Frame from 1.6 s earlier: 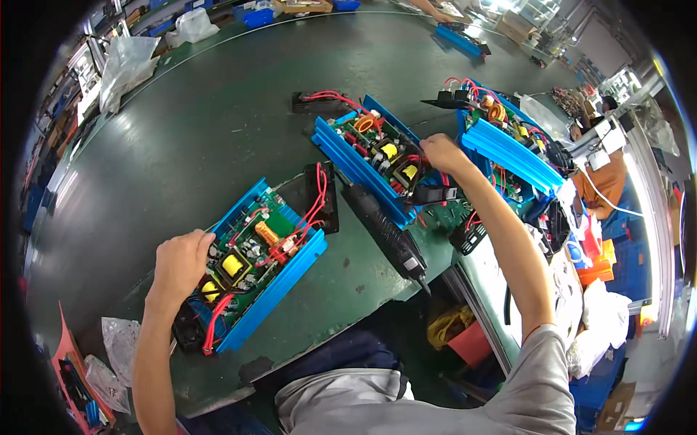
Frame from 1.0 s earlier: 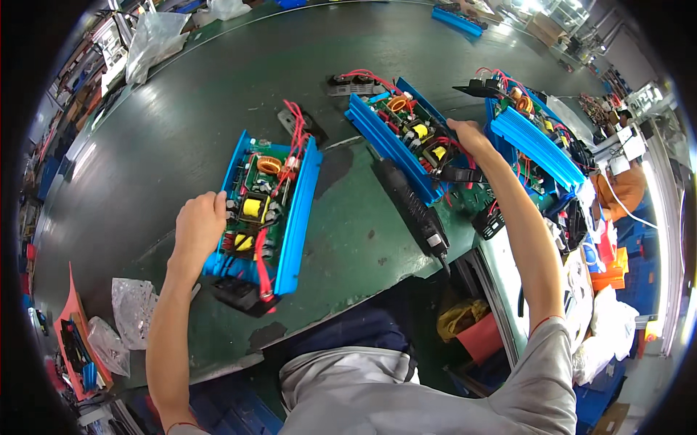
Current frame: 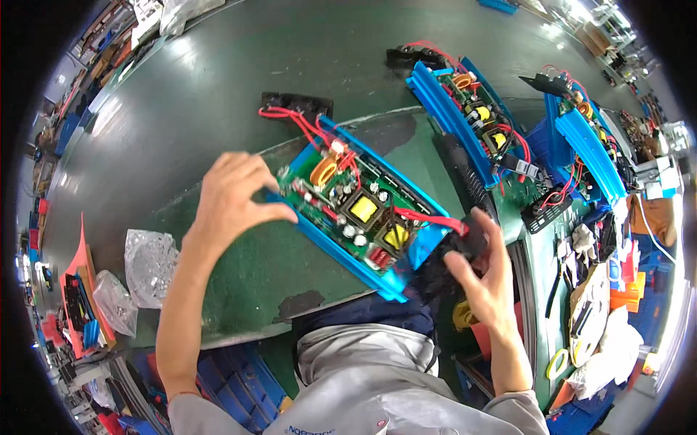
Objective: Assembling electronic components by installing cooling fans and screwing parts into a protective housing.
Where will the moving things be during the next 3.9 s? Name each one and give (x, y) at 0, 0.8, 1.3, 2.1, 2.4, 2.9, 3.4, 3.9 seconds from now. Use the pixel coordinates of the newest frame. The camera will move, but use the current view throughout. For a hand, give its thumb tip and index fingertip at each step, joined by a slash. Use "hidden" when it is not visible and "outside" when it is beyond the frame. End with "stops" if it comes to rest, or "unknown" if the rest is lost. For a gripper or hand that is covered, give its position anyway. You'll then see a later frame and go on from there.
blue inverter housing with circuit board and fans: (359, 209) (354, 201) (344, 196) stops
black electric screwdriver: (466, 179) (466, 179) (466, 179) (466, 179) (466, 179) (466, 179) (464, 191) (396, 305)
metal tweezers: (217, 258) (217, 258) (222, 283) (203, 293) (211, 287) (288, 263) (290, 227) (301, 227)
small metal clamp strip: hidden hidden hidden (172, 258) (240, 271) (339, 264) (341, 224) (339, 224)
left hand: (287, 217)/(265, 190) (275, 274)/(256, 268) (221, 290)/(210, 283) (191, 299)/(196, 290) (197, 292)/(204, 280) (290, 267)/(287, 257) (304, 228)/(300, 220) (323, 226)/(322, 213)
right hand: (450, 255)/(475, 211) (415, 111)/(425, 78) (190, 252)/(182, 248) (178, 262)/(173, 256) (249, 263)/(236, 263) (357, 258)/(341, 246) (466, 225)/(489, 199) (397, 349)/(404, 323)

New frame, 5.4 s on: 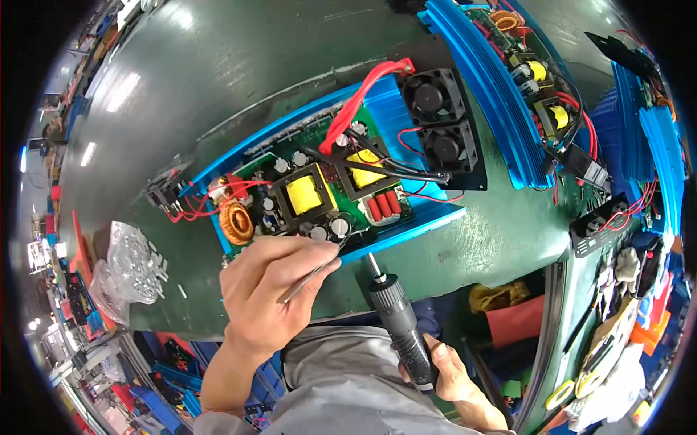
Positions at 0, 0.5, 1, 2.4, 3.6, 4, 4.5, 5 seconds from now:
black electric screwdriver: (403, 330) (399, 330) (402, 334) (437, 318) (360, 319) (383, 336) (393, 336) (386, 341)
metal tweezers: (313, 272) (316, 277) (353, 280) (210, 282) stops
left hand: (320, 259)/(321, 250) (322, 263)/(327, 250) (336, 275)/(353, 241) (187, 296)/(179, 289) (281, 219)/(288, 210) (307, 254)/(299, 245) (304, 257)/(311, 247) (310, 285)/(319, 258)
right hand: (437, 345)/(396, 350) (432, 359)/(395, 347) (413, 369)/(399, 351) (459, 340)/(422, 321) (394, 351)/(377, 330) (418, 337)/(365, 347) (433, 330)/(367, 360) (418, 349)/(373, 354)

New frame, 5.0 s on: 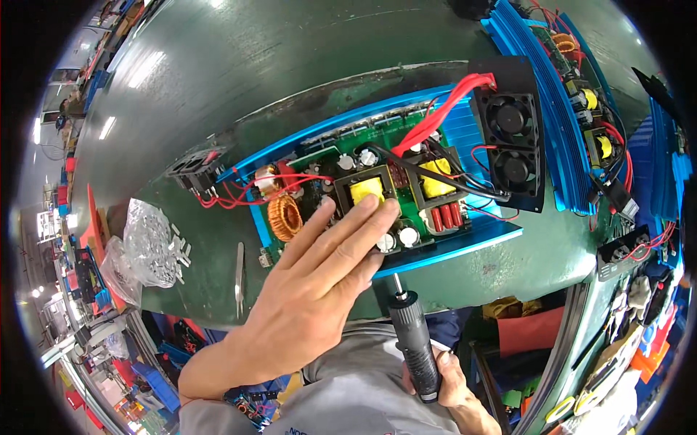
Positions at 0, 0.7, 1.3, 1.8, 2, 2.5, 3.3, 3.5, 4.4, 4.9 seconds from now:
black electric screwdriver: (415, 344) (453, 330) (380, 330) (378, 329) (372, 333) (384, 344) (390, 354) (390, 352) (394, 333) (363, 337)
left hand: (358, 289)/(373, 262) (167, 226)/(165, 223) (159, 207)/(152, 212) (143, 207)/(151, 198) (231, 246)/(231, 225) (324, 267)/(325, 254) (303, 294)/(331, 269) (315, 291)/(332, 267) (179, 246)/(173, 237) (241, 248)/(248, 220)
right hand: (446, 354)/(398, 355) (473, 350)/(441, 330) (407, 360)/(395, 336) (407, 355)/(390, 335) (414, 348)/(377, 347) (413, 359)/(371, 351) (424, 364)/(366, 365) (420, 362)/(369, 356) (421, 361)/(399, 343) (390, 363)/(378, 338)

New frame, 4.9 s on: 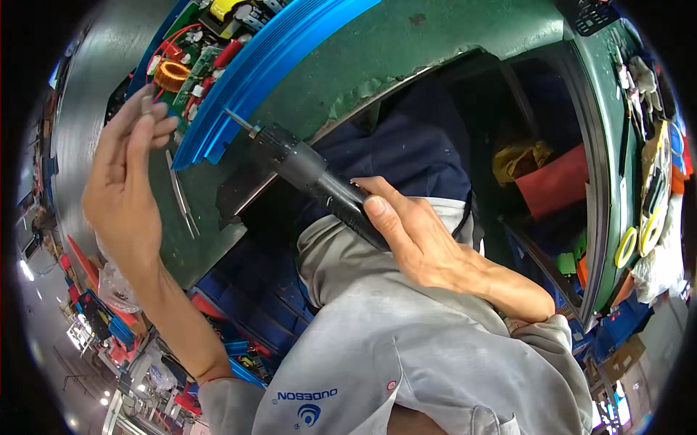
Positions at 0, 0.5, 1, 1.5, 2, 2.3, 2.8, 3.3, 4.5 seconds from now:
blue inverter housing with circuit board and fans: (229, 38) (229, 38) (229, 38) (229, 38) (229, 38) (229, 38) (261, 29) (257, 25) (102, 83)
black electric screwdriver: (325, 185) (312, 183) (340, 201) (342, 203) (344, 209) (338, 216) (412, 185) (457, 136) (487, 164)
left hand: (136, 121)/(142, 102) (170, 111)/(170, 99) (198, 125)/(193, 116) (196, 133)/(194, 118) (212, 159)/(201, 118) (206, 155)/(203, 121) (171, 6)/(162, 29) outside/(182, 2) outside
right hand: (369, 198)/(353, 188) (363, 185)/(337, 204) (387, 193)/(348, 228) (394, 192)/(352, 241) (393, 205)/(352, 240) (380, 210)/(349, 246) (449, 190)/(409, 204) (503, 158)/(447, 161) (518, 192)/(469, 188)

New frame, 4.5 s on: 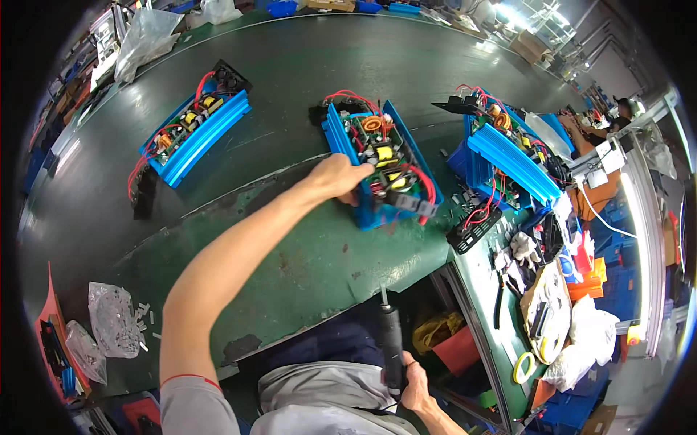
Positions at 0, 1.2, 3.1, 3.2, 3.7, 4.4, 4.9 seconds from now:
blue inverter housing with circuit board and fans: (379, 161) (244, 237) (256, 254) stops
black electric screwdriver: (391, 348) (381, 211) stops
metal tweezers: hidden hidden (149, 359) (144, 366) (173, 340) (163, 342) (196, 314)
small metal clamp strip: hidden hidden hidden hidden hidden (125, 327) (240, 313)
left hand: (364, 171)/(351, 188) (200, 281)/(184, 263) (152, 361)/(147, 355) (154, 360)/(151, 355) (172, 342)/(172, 340) (167, 342)/(164, 333) (200, 322)/(196, 306)
right hand: (410, 361)/(382, 361) (307, 268)/(299, 254) (277, 302)/(261, 294) (264, 300)/(245, 288) (136, 315)/(123, 309) (132, 326)/(129, 321) (254, 315)/(246, 302)

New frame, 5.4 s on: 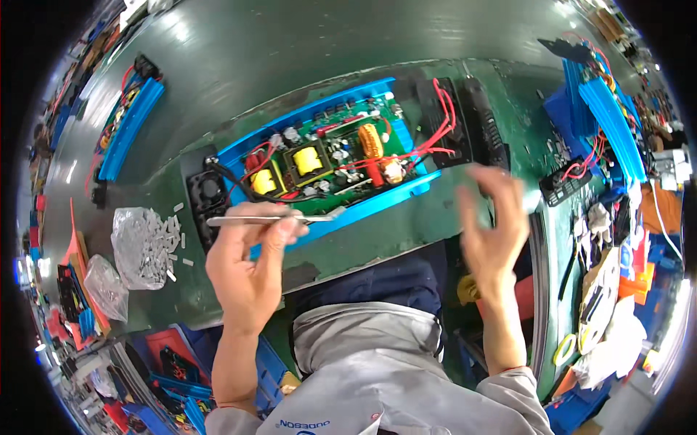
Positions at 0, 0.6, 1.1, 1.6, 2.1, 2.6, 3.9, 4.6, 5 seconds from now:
black electric screwdriver: (488, 128) (449, 269) (372, 289) (383, 299) (403, 300) (405, 296) (388, 294) (385, 290) (385, 298)
metal tweezers: (269, 220) (261, 202) (263, 201) (287, 218) (308, 234) (314, 234) (366, 90) (366, 90) (302, 256)
small metal clamp strip: (337, 212) (314, 191) (308, 191) (327, 193) (348, 196) (364, 201) hidden hidden hidden
left hand: (287, 223)/(282, 214) (280, 195)/(277, 184) (286, 194)/(278, 181) (307, 212)/(304, 204) (325, 222)/(322, 207) (333, 221)/(333, 210) (385, 93)/(385, 96) (375, 94)/(378, 86) (302, 211)/(310, 193)
right hand: (463, 195)/(471, 173) (425, 325)/(428, 298) (380, 334)/(384, 297) (415, 300)/(370, 322) (437, 298)/(385, 340) (439, 307)/(384, 332) (398, 327)/(389, 335) (397, 329)/(387, 338) (394, 335)/(385, 341)

